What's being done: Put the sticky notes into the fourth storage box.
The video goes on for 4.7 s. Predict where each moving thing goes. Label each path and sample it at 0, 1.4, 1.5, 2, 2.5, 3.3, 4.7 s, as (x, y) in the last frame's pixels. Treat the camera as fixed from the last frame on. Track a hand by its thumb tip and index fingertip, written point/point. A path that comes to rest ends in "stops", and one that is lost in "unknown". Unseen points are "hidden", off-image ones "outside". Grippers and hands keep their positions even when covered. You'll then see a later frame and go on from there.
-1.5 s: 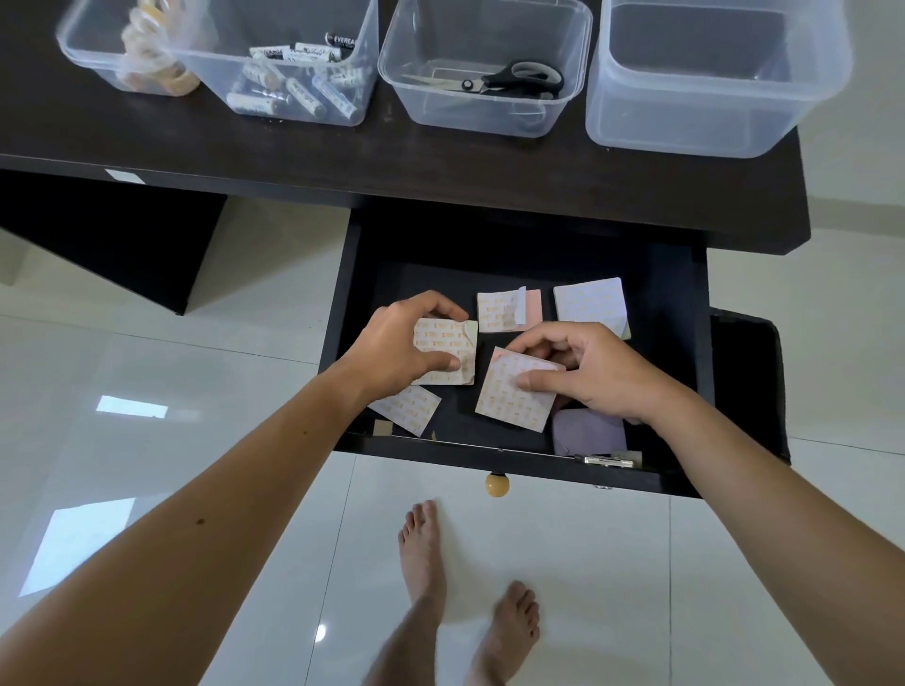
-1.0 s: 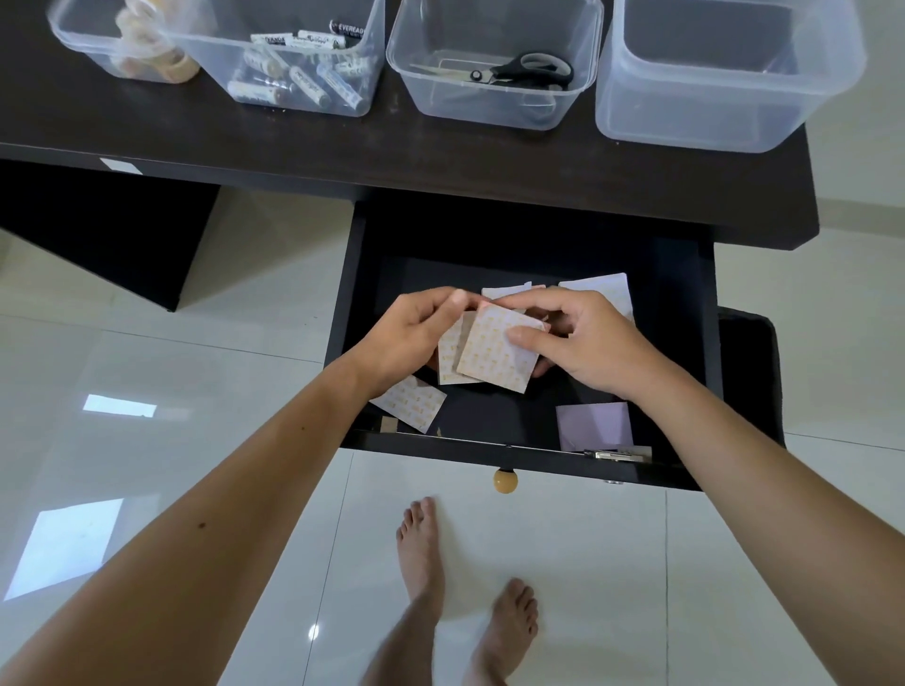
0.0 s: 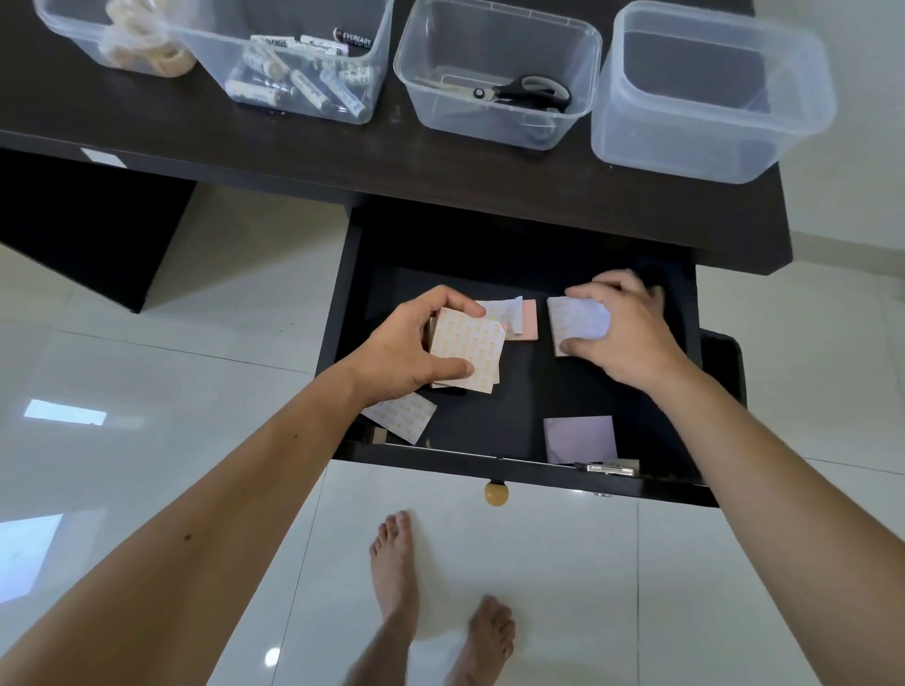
stack of cream sticky note pads: (464, 354) (468, 365) (464, 372) (465, 368) (470, 340) (465, 331) (469, 330)
square whitish sticky note pad: (578, 324) (469, 362) (466, 370) (465, 366) (469, 338) hidden hidden
small pink sticky note pad: (508, 318) (504, 317) (505, 317) (525, 324) (512, 316) (485, 312) hidden
purple sticky note pad: (580, 438) (580, 438) (580, 438) (580, 438) (580, 438) (581, 440) (501, 312)
left hand: (473, 374)/(478, 317) (471, 390)/(476, 332) (467, 399)/(478, 339) (465, 393)/(475, 335) (479, 359)/(484, 279) (470, 341)/(475, 285) (476, 340)/(479, 282)
right hand: (564, 347)/(570, 295) (517, 327)/(526, 303) (517, 333)/(524, 293) (536, 339)/(537, 309) (540, 321)/(532, 295) (567, 437)/(561, 421) (498, 295)/(500, 285)

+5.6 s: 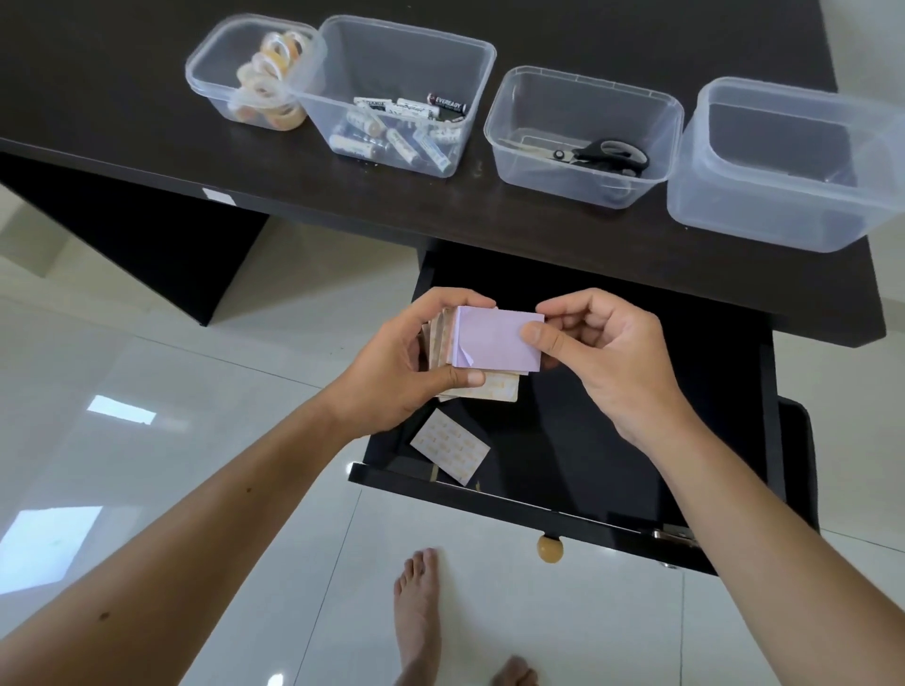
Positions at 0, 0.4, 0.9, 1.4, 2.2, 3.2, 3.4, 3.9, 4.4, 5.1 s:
stack of cream sticky note pads: (478, 359) (459, 345) (459, 344) (505, 352) (659, 327) (887, 65) (823, 127) (777, 160) (771, 165) (767, 165)
purple sticky note pad: (496, 339) (471, 327) (467, 323) (529, 329) hidden hidden hidden hidden hidden hidden
small patterned lilac sticky note pad: (451, 446) (451, 446) (449, 448) (643, 365) (692, 299) outside (841, 104) (792, 138) (784, 140) (797, 130)
left hand: (480, 376)/(485, 307) (460, 366)/(458, 297) (460, 362)/(455, 297) (509, 372)/(510, 302) (654, 353)/(670, 257) (870, 51)/(863, 50) (800, 115)/(794, 120) (762, 143)/(737, 144) (756, 137)/(729, 148) (805, 55)/(793, 13)
right hand: (532, 327)/(541, 316) (466, 462)/(469, 425) (459, 460)/(461, 430) (670, 363)/(647, 345) (730, 284)/(679, 286) outside (892, 64)/(848, 111) (816, 129)/(868, 141) (801, 129)/(806, 153) outside

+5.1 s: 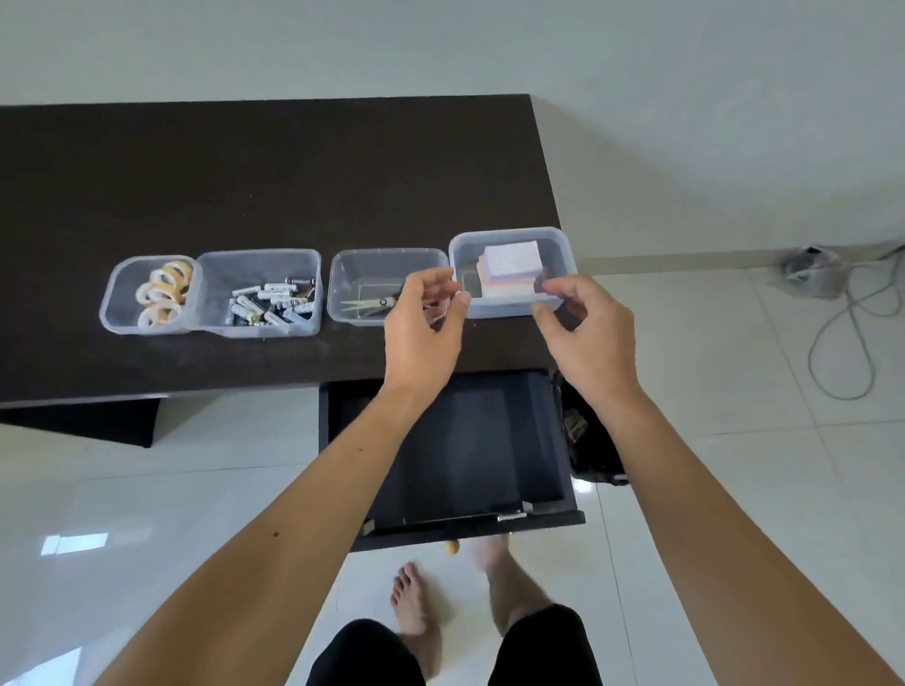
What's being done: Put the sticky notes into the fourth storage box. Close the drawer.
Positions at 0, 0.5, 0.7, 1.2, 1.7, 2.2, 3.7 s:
black drawer with wooden knob: (445, 458) (445, 458) (441, 456) (439, 451) (435, 406) (433, 400) (430, 400)
left hand: (459, 295)/(450, 272) (431, 546)/(421, 519) (420, 549)/(416, 528) (408, 521)/(406, 510) (406, 427)/(380, 381) (403, 386)/(380, 368) (406, 375)/(390, 375)
right hand: (538, 307)/(545, 288) (510, 534)/(517, 506) (502, 552)/(511, 515) (493, 518)/(504, 503) (481, 421)/(508, 376) (478, 385)/(508, 360) (475, 375)/(506, 370)

